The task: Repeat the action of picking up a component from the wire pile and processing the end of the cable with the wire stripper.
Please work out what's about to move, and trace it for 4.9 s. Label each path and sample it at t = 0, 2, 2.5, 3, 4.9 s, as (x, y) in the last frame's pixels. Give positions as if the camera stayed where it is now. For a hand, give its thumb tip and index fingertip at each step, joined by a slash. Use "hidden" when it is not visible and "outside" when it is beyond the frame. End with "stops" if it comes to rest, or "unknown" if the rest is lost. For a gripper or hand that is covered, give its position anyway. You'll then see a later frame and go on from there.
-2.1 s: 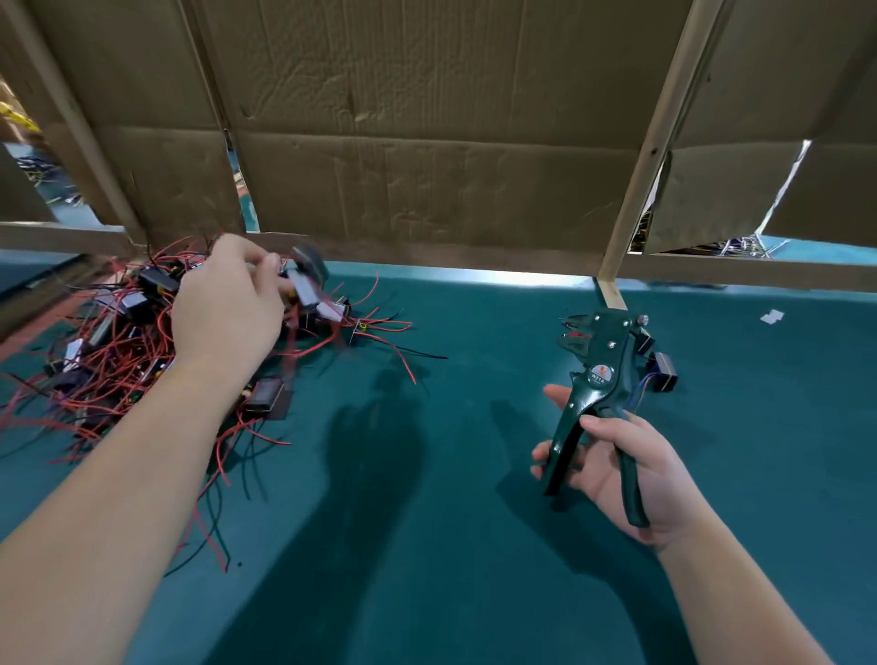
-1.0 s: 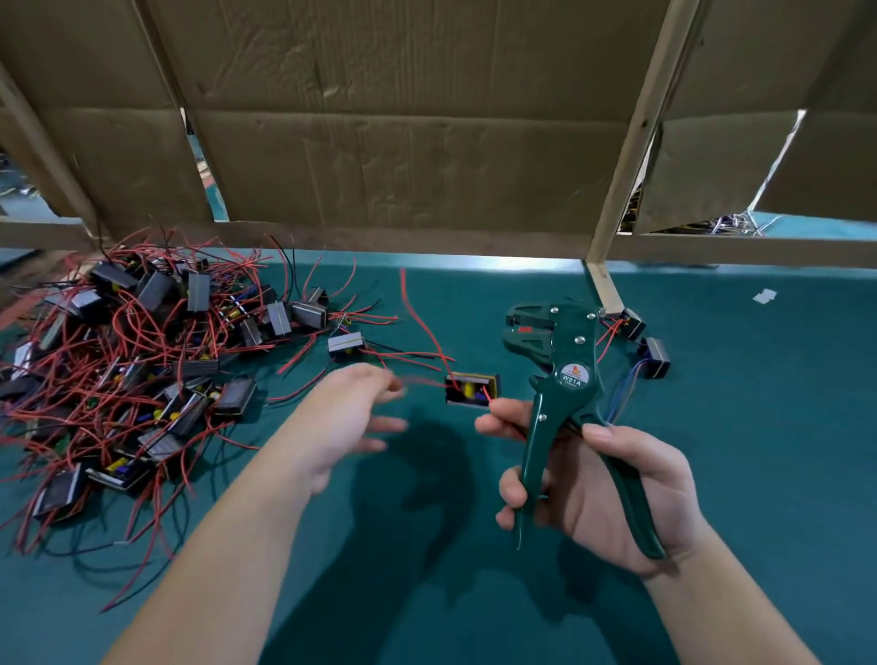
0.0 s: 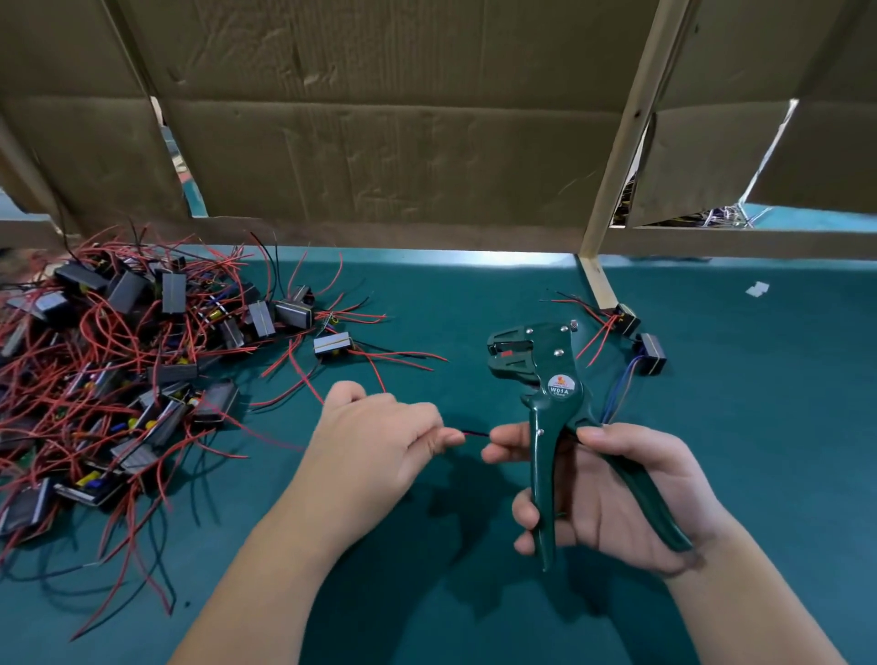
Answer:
green wire stripper: (559, 391) hidden hidden (532, 434) (556, 421)
left hand: (460, 420)/(430, 442) (432, 401)/(430, 386) (419, 396)/(411, 407) (427, 391)/(432, 395) (388, 368)/(377, 372)

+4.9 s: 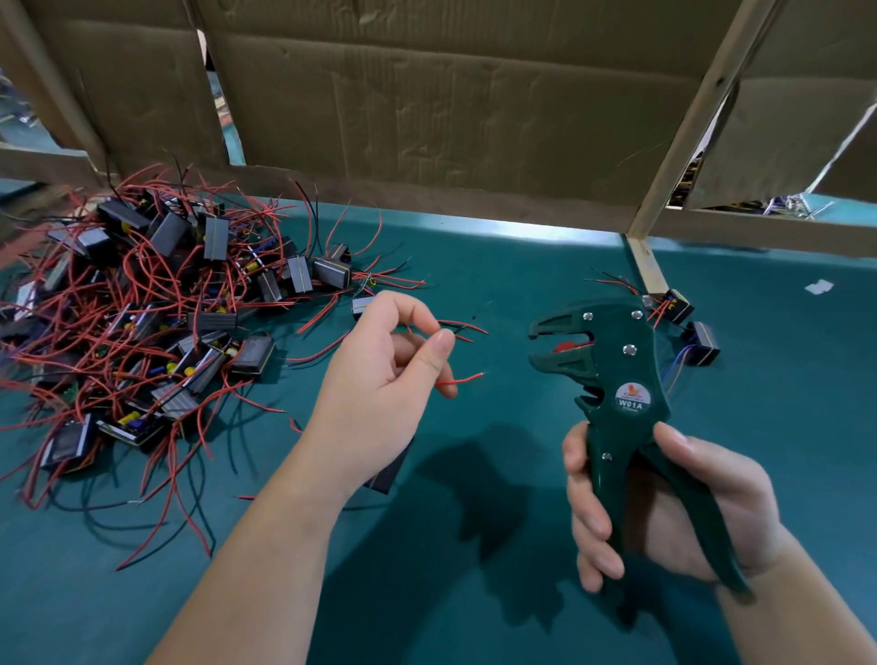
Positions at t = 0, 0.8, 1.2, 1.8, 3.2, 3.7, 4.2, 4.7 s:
green wire stripper: (628, 403) (588, 431) (577, 441) (592, 431) (594, 417) (571, 411) (597, 370) (610, 371)
small black component with red wires: (388, 469) hidden hidden (392, 487) (383, 483) (405, 465) (423, 450) (437, 439)
left hand: (447, 333)/(438, 336) (447, 347)/(436, 337) (452, 349)/(439, 339) (478, 390)/(476, 385) (486, 374)/(486, 364) (497, 394)/(492, 399) (509, 406)/(509, 417) (447, 324)/(454, 326)
right hand: (612, 422)/(541, 448) outside/(518, 34) (562, 478)/(509, 507) (580, 457)/(530, 498) (567, 450)/(538, 480) (540, 477)/(495, 405) (560, 420)/(512, 397) (591, 430)/(532, 389)

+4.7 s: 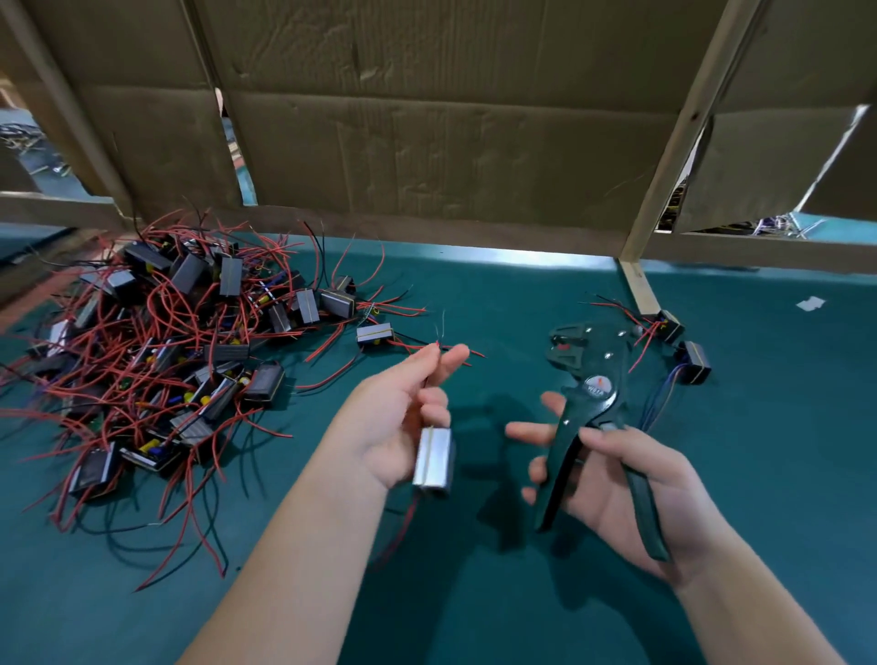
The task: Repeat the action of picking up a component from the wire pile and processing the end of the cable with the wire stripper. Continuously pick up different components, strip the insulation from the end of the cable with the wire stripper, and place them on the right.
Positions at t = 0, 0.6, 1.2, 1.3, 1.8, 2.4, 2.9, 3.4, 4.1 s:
green wire stripper: (596, 391) (602, 383) (687, 368) (690, 368) (690, 359) (645, 377) (588, 401) (598, 389) (555, 411)
small black component with red wires: (434, 459) (554, 373) hidden hidden hidden (681, 380) stops
small black component with red wires: (374, 335) (374, 335) (379, 334) (382, 335) (402, 303) (392, 357) (460, 414) (491, 413) hidden
left hand: (443, 350)/(450, 352) (441, 347)/(453, 330) (384, 352)/(375, 307) (384, 342)/(375, 307) (403, 305)/(408, 300) (415, 354)/(399, 331) (502, 433)/(469, 418) (490, 403)/(497, 404) (491, 366)/(494, 347)
right hand: (578, 448)/(525, 410) (580, 452)/(523, 394) (659, 406)/(625, 377) (659, 399)/(633, 374) (665, 405)/(613, 351) (625, 427)/(566, 387) (572, 474)/(511, 404) (565, 445)/(533, 373) (518, 475)/(483, 433)

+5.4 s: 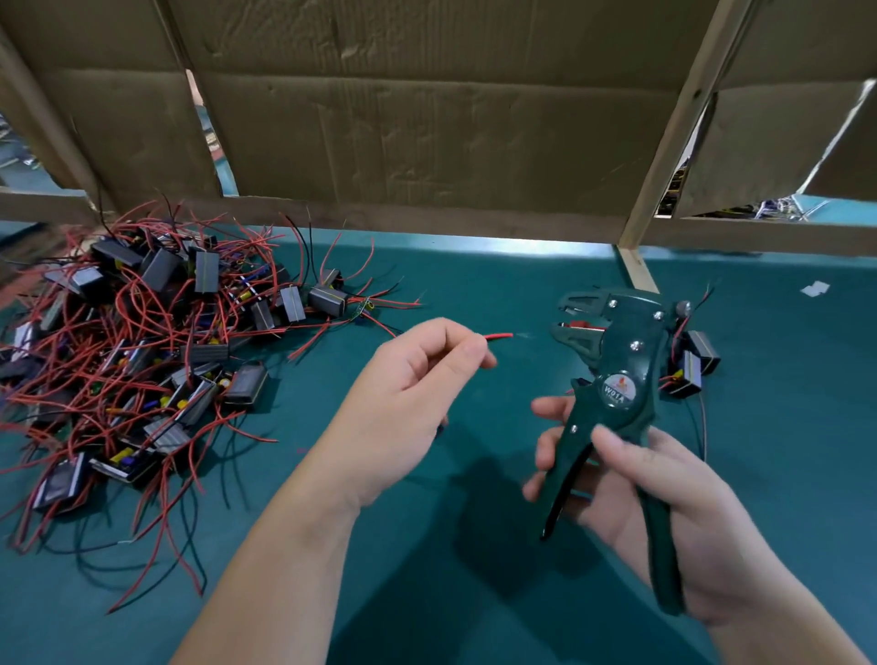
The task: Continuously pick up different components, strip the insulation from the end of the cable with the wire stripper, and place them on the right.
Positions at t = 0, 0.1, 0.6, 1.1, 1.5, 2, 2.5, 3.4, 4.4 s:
green wire stripper: (617, 394) (635, 395) (660, 402) (642, 400) (611, 426) (598, 424) (595, 422) (595, 431) (616, 403)
small black component with red wires: hidden hidden hidden hidden (415, 465) (424, 465) (441, 471) (441, 469) (408, 456)
left hand: (494, 334)/(495, 371) (494, 362)/(507, 395) (512, 369)/(516, 393) (496, 357)/(511, 378) (459, 333)/(485, 349) (483, 341)/(481, 356) (487, 341)/(496, 356) (485, 352)/(491, 365) (439, 324)/(431, 354)
right hand: (585, 442)/(530, 410) (588, 468)/(534, 412) (593, 447)/(538, 389) (574, 448)/(524, 393) (599, 447)/(505, 406) (619, 417)/(501, 481) (592, 429)/(489, 470) (598, 439)/(519, 504) (613, 424)/(531, 445)

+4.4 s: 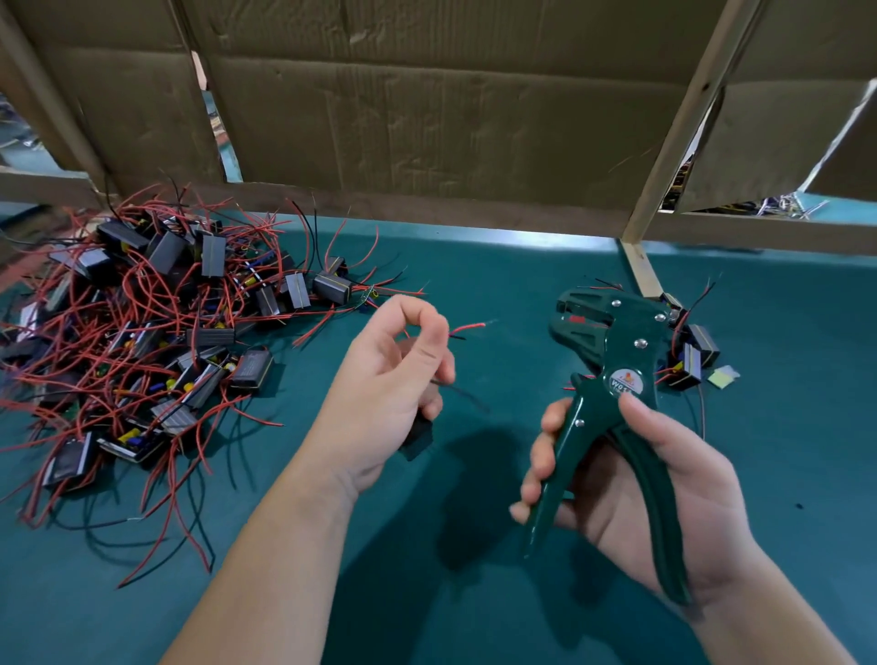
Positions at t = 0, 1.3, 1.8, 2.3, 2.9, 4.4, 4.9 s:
green wire stripper: (622, 387) (601, 418) (598, 418) (596, 419) (639, 394) (729, 330) (668, 348)
small black component with red wires: (417, 436) (451, 438) (442, 436) (437, 436) (421, 432) hidden hidden
small white paper scrap: (724, 376) (724, 376) (724, 376) (724, 376) (724, 376) (724, 376) (433, 376)
left hand: (448, 308)/(440, 338) (493, 349)/(509, 345) (490, 349)/(505, 342) (487, 348)/(501, 346) (472, 345)/(478, 332) (382, 367)/(385, 330) (425, 371)/(425, 379)
right hand: (619, 407)/(537, 428) (589, 452)/(517, 476) (586, 439)/(522, 484) (587, 439)/(526, 495) (622, 421)/(562, 451) (685, 342)/(653, 331) (625, 369)/(605, 360)

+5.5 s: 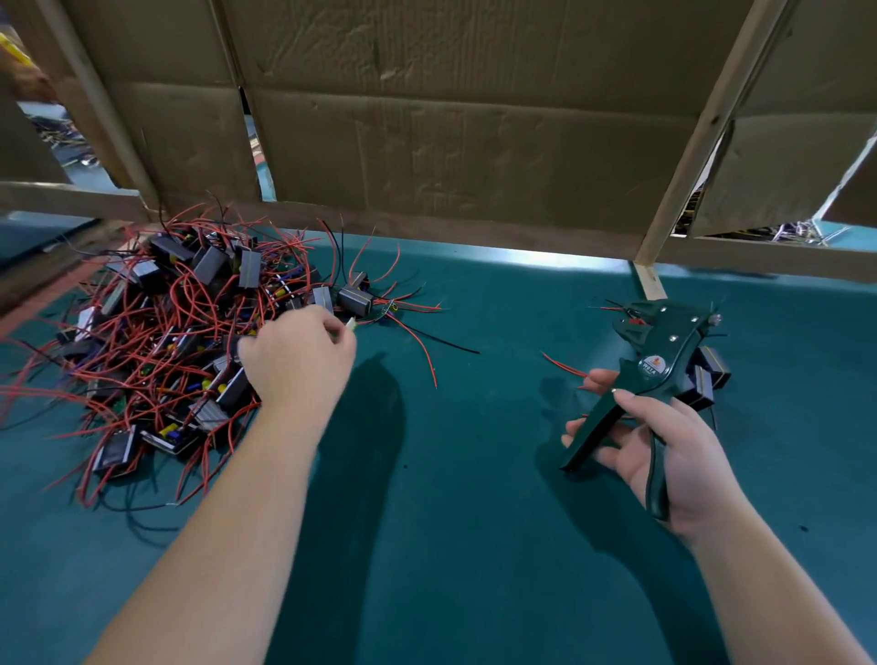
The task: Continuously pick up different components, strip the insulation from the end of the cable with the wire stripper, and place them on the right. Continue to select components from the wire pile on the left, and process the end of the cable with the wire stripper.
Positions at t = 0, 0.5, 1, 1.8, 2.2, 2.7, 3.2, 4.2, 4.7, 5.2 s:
green wire stripper: (651, 370) (641, 372) (640, 375) (691, 364) (652, 374) (613, 383) (581, 396) hidden hidden (584, 431)
small black component with red wires: (322, 299) (325, 262) (329, 217) (473, 378) (467, 414) (466, 434) (463, 434) (452, 433) (448, 434) hidden
left hand: (336, 327)/(338, 337) (324, 320)/(336, 298) (342, 238)/(336, 227) (475, 355)/(436, 392) (487, 420)/(510, 417) (459, 425)/(508, 392) (515, 398)/(516, 432) (481, 355)/(491, 366) (491, 375)/(501, 377) (494, 366)/(486, 387)
right hand: (617, 399)/(590, 380) (607, 406)/(584, 388) (608, 406)/(583, 388) (667, 392)/(601, 364) (634, 428)/(559, 392) (581, 436)/(516, 403) (551, 446)/(503, 382) unknown

